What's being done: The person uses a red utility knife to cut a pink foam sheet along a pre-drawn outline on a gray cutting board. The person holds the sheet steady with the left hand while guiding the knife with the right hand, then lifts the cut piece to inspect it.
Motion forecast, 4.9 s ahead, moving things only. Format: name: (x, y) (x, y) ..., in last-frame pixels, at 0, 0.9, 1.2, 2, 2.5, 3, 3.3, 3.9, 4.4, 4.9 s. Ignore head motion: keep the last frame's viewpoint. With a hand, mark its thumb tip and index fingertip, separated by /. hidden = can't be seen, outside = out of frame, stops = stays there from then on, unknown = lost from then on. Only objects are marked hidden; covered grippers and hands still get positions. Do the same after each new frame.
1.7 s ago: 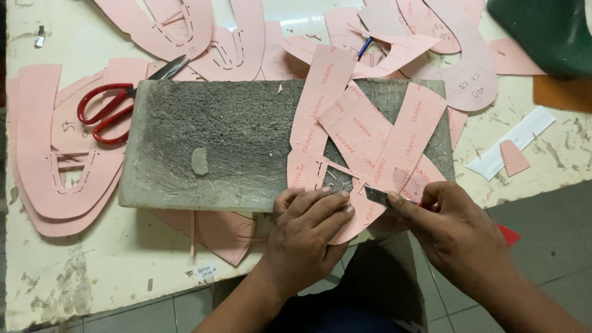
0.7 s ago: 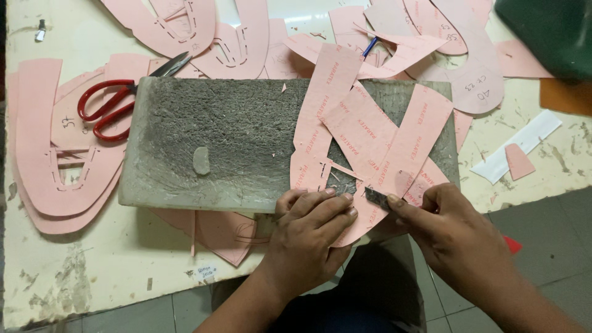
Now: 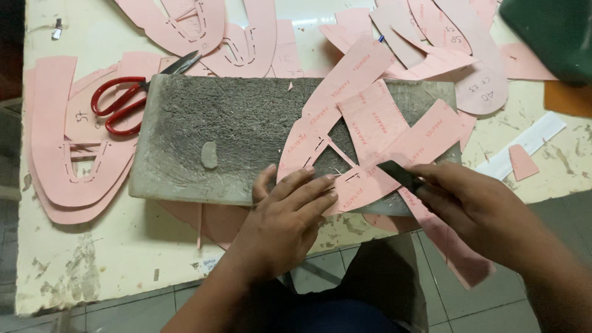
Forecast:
red utility knife: (413, 183) (399, 178) (403, 174) (480, 172) (477, 256) (408, 295) (411, 204) (389, 185) (436, 231) (491, 285)
pink U-shaped foam piece: (340, 185) (339, 184) (353, 184) (326, 155) (325, 152) (363, 182) (371, 172) (369, 172) (364, 162) (347, 134)
left hand: (321, 220)/(333, 195) (330, 201)/(317, 178) (331, 193)/(290, 144) (323, 195)/(330, 186) (321, 202)/(327, 189) (341, 210)/(353, 208) (333, 196)/(322, 163) (340, 195)/(325, 165) (304, 175)/(308, 166) (322, 192)/(319, 176)
right hand: (423, 198)/(410, 173) (406, 182)/(396, 164) (411, 180)/(413, 172) (489, 150)/(470, 158) (505, 216)/(479, 218) (405, 320)/(400, 273) (421, 245)/(414, 207) (403, 214)/(392, 184) (554, 223)/(533, 203) (565, 234)/(514, 226)

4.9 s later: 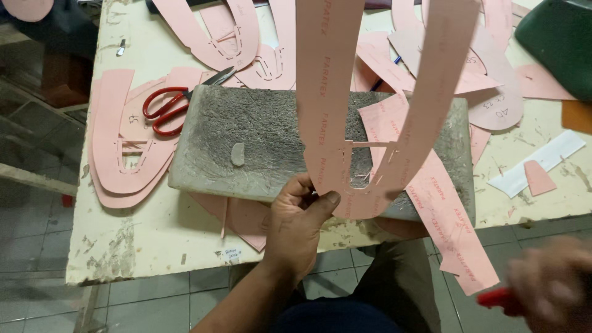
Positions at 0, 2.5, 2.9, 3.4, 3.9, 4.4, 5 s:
red utility knife: (504, 299) outside outside (588, 193) (567, 198) (449, 183) (428, 229)
pink U-shaped foam piece: (365, 148) outside stops
pink U-shaped foam piece: (220, 39) (220, 39) (222, 36) (217, 9) (331, 42) (398, 183) (384, 184)
left hand: (336, 194)/(334, 179) (192, 76)/(190, 80) (216, 40)/(178, 43) outside (299, 65)/(298, 61) (355, 197)/(365, 189) (367, 177)/(357, 134)
right hand: (582, 250)/(528, 240) outside unknown

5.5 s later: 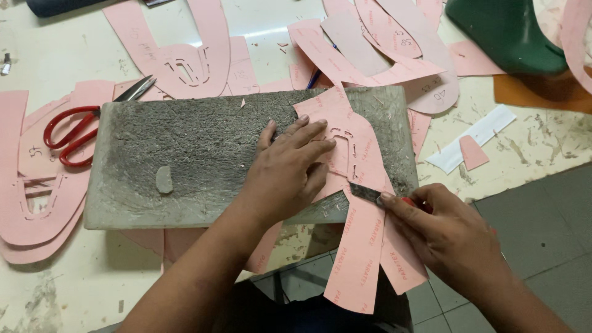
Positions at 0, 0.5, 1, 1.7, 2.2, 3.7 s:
red utility knife: (387, 200) (385, 197) (381, 196) (379, 189) (377, 186) (375, 168)
right hand: (395, 223)/(383, 198) (392, 221)/(387, 198) (390, 219)/(386, 197) (387, 212)/(385, 192) (384, 208)/(381, 186) (382, 188)/(381, 168)

